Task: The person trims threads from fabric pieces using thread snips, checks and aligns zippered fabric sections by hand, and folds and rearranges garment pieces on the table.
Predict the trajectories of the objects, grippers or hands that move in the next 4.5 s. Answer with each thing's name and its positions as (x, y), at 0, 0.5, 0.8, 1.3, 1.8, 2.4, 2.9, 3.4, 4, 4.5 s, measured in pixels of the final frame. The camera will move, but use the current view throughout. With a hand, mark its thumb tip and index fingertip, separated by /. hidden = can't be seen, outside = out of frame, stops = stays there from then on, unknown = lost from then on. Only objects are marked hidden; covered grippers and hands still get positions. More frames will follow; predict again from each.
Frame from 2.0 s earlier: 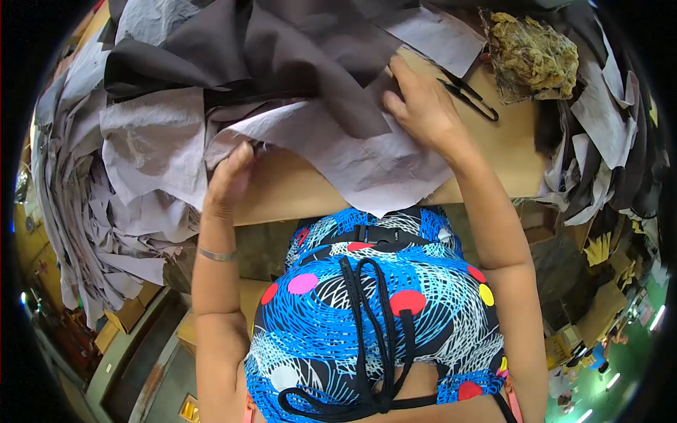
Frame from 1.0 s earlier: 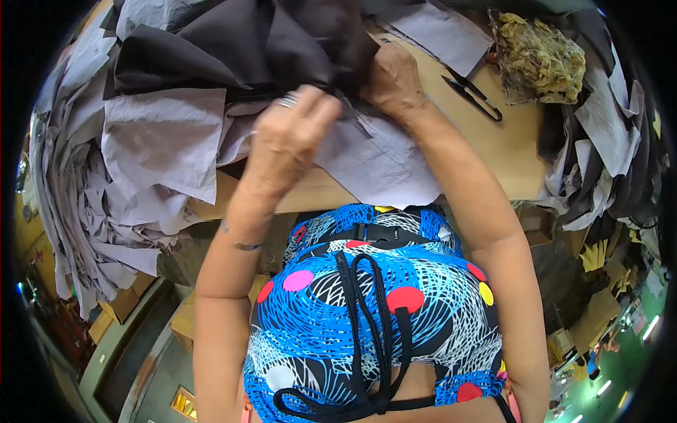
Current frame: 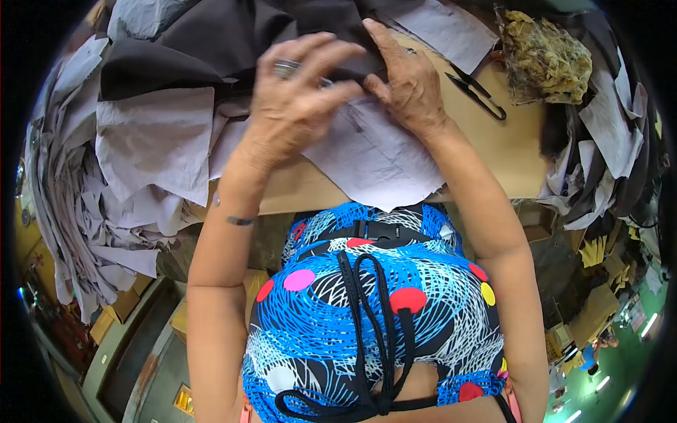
dark brown zippered fabric piece with lavender panels: (288, 87) (287, 92) (291, 94) (294, 89) (292, 95) (294, 96) (296, 95) (299, 95) (293, 100) (295, 101)
left hand: (334, 90)/(345, 88) (335, 142)/(353, 125) (347, 132)/(364, 118) (321, 129)/(331, 111) (346, 140)/(369, 121) (364, 115)/(379, 103) (371, 113)/(374, 107) (368, 126)/(376, 119) (365, 147)/(380, 132) (364, 145)/(382, 133)
right hand: (372, 69)/(364, 21) (383, 71)/(382, 21) (400, 58)/(396, 10) (394, 69)/(378, 27) (391, 66)/(369, 27) (393, 65)/(365, 41) (391, 68)/(363, 42) (395, 66)/(369, 35) (400, 67)/(375, 39) (400, 67)/(374, 42)

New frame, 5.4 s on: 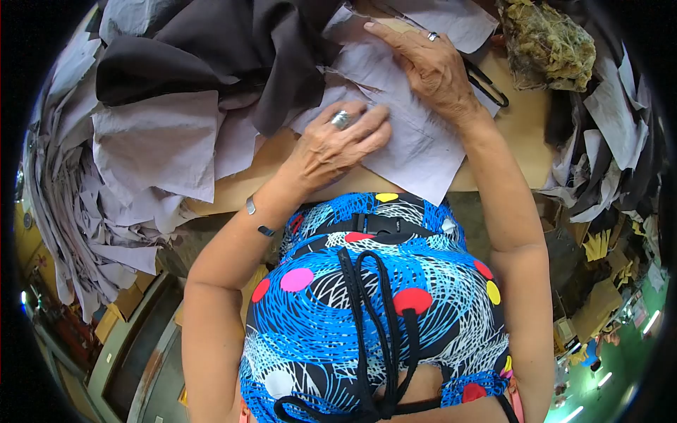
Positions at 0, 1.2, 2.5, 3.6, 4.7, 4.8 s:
left hand: (364, 138)/(386, 125) (351, 128)/(366, 112) (343, 126)/(362, 111) (327, 118)/(351, 96) (334, 119)/(354, 102) (335, 121)/(356, 106)
right hand: (398, 51)/(368, 24) (388, 47)/(355, 17) (379, 37)/outside (373, 34)/outside (371, 31)/outside (370, 31)/outside

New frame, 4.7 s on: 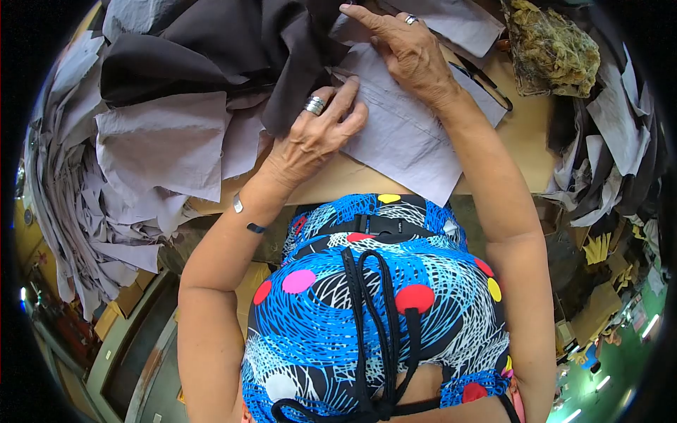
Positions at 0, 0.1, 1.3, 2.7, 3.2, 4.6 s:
dark brown zippered fabric piece with lavender panels: (293, 85) (292, 85) (289, 82) (287, 85) (280, 81) (294, 80)
left hand: (340, 121)/(359, 105) (340, 123)/(362, 109) (326, 117)/(350, 93) (326, 119)/(345, 98) (317, 117)/(344, 100) (307, 42)/(304, 30)
right hand: (378, 34)/outside (377, 34)/(345, 1) (372, 35)/outside (362, 33)/outside (381, 46)/(356, 26) (362, 110)/(357, 98)

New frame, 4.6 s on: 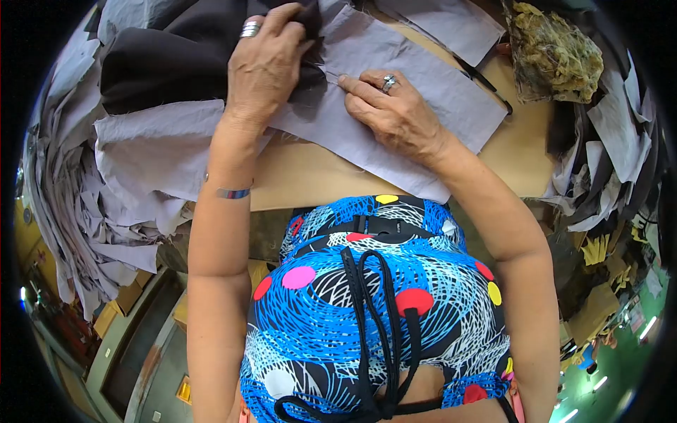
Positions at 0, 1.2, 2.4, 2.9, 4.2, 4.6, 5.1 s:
left hand: (304, 45)/(301, 33) (303, 53)/(306, 42) (311, 78)/(311, 59) (300, 69)/(295, 64) (284, 122)/(315, 93) (284, 104)/(304, 83) (284, 101)/(303, 83)
right hand: (359, 114)/(354, 102) (352, 109)/(349, 99) (354, 103)/(341, 94) (359, 114)/(350, 105) (354, 107)/(343, 99) stops

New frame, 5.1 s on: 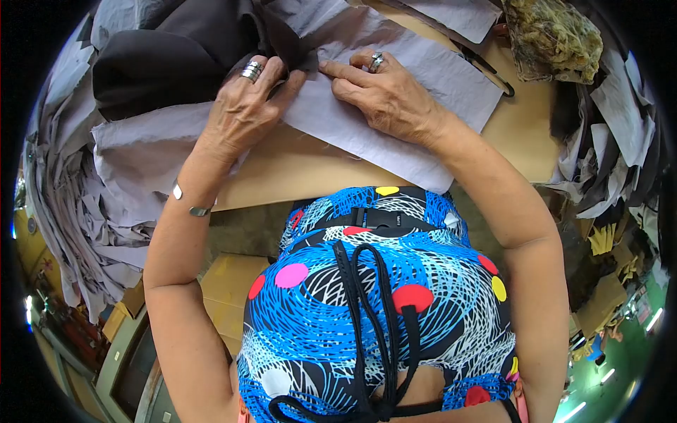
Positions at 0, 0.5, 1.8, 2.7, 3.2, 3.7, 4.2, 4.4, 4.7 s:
dark brown zippered fabric piece with lavender panels: (277, 76) (279, 74) (277, 68) (278, 64) (242, 85) (245, 106) (214, 99) (226, 103) (232, 106)
left hand: (278, 91)/(297, 71) (275, 90)/(294, 71) (292, 116)/(321, 76) (303, 93)/(319, 65) (315, 146)/(308, 121) (315, 155)/(307, 149) (283, 121)/(287, 103) (314, 131)/(310, 112) (315, 134)/(310, 120)
right hand: (348, 98)/(338, 89) (336, 99)/(332, 91) (328, 100)/(321, 89) (456, 171)/(452, 156) outside outside (352, 111)/(349, 99) (331, 121)/(339, 96) (333, 133)/(347, 88)

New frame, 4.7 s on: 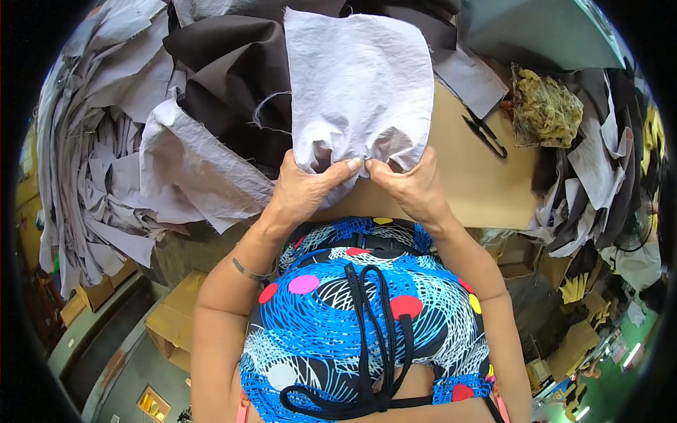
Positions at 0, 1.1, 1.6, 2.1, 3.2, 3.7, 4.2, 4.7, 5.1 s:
dark brown zippered fabric piece with lavender panels: (290, 122) (289, 123) (317, 116) (313, 122) (326, 126) (323, 127) (324, 142) (312, 143) (298, 121)
left hand: (356, 163)/(350, 151) (364, 172)/(360, 159) (203, 172)/(179, 148) (280, 184)/(301, 149) (261, 198)/(257, 176) (225, 129)/(229, 90) (172, 117)/(200, 93) (190, 105)/(195, 91) (144, 78)/(152, 49)
right hand: (367, 166)/(383, 133) (390, 159)/(388, 140) (485, 177)/(479, 138) (403, 196)/(389, 176) (407, 187)/(409, 171) (396, 49)/(389, 35) (399, 165)/(393, 142) (391, 175)/(390, 141) (434, 50)/(430, 45)

